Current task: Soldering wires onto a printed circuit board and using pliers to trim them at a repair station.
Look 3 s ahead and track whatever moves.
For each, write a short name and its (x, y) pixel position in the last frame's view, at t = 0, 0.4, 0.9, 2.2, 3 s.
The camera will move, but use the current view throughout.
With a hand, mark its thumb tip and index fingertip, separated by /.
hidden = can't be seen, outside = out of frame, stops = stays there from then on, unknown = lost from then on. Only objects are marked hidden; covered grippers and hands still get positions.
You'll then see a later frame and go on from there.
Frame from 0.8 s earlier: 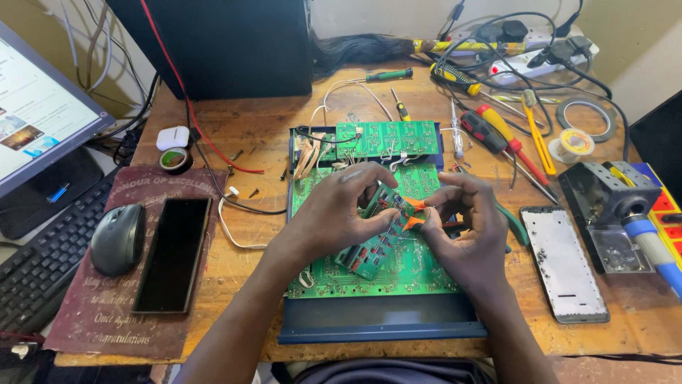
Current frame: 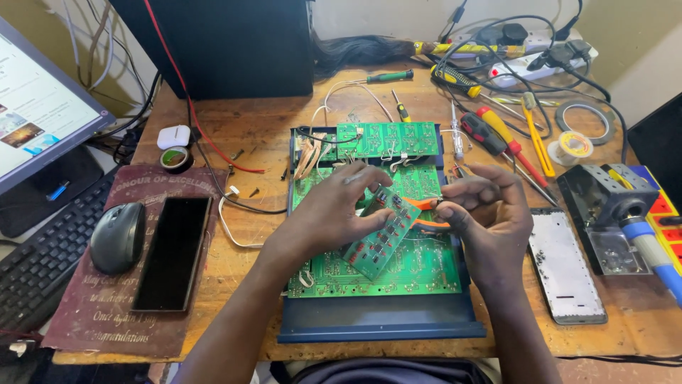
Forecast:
left hand: (387, 213)/(391, 182) (421, 219)/(424, 204) (425, 224)/(423, 196) (413, 202)/(412, 196) (416, 208)/(410, 203)
right hand: (442, 204)/(476, 168) (451, 204)/(476, 166) (451, 201)/(468, 172) (435, 215)/(433, 202) (430, 217)/(434, 202)

